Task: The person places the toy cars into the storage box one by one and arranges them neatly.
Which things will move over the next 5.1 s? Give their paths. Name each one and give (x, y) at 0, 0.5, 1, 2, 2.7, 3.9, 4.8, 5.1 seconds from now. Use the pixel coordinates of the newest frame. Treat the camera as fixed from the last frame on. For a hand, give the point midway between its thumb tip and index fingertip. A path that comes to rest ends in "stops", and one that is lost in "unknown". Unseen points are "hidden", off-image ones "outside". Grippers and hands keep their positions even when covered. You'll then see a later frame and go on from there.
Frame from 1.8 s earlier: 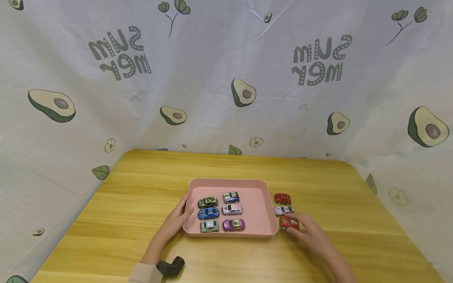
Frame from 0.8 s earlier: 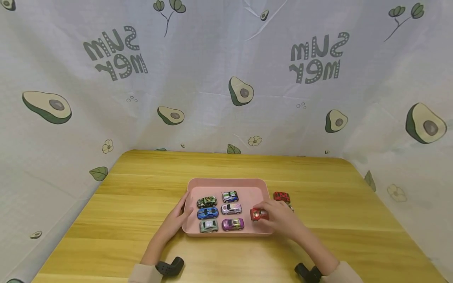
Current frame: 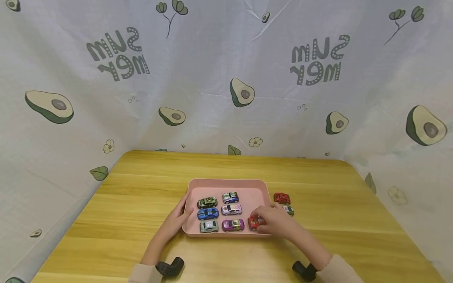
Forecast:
white and black toy car: (286, 210) (286, 210) (286, 210) (286, 210) (283, 211) (288, 202) (260, 196) (256, 202)
right hand: (263, 225) (262, 227) (264, 214) (297, 203) (296, 212) (301, 205) (272, 198) (269, 203)

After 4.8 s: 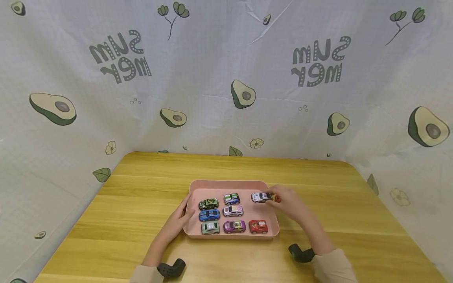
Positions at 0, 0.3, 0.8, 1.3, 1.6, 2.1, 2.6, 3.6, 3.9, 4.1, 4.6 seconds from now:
white and black toy car: (261, 197) (258, 203) (256, 209) stops
dark red toy car with black windows: (283, 199) (283, 199) (283, 199) (283, 199) (283, 199) (283, 199) (283, 199) (283, 200) (283, 199) (286, 197) (278, 189)
right hand: (274, 199) (270, 204) (267, 211) (267, 214) (266, 208) (274, 200) (294, 198) (296, 201) (297, 200) (299, 198) (291, 191)

